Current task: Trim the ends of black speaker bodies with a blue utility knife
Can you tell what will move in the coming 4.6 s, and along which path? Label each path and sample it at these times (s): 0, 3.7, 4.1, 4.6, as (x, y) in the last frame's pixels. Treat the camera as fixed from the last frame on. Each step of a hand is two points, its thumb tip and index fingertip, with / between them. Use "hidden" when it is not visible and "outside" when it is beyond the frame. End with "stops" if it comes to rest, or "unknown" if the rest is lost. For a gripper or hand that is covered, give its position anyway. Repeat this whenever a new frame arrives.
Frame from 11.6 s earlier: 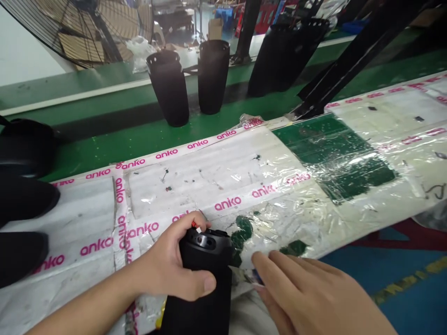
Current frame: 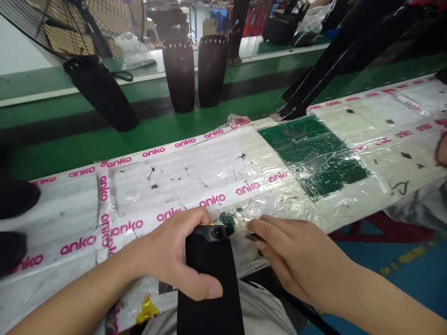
black speaker body: (209, 281) (210, 263) (207, 275) (206, 272)
blue utility knife: (256, 238) (240, 251) (242, 256) (235, 252)
left hand: (219, 296)/(201, 236) (224, 281)/(207, 241) (215, 290)/(208, 244) (213, 285)/(205, 241)
right hand: (260, 236)/(243, 233) (272, 258)/(238, 245) (266, 254)/(233, 242) (271, 261)/(235, 248)

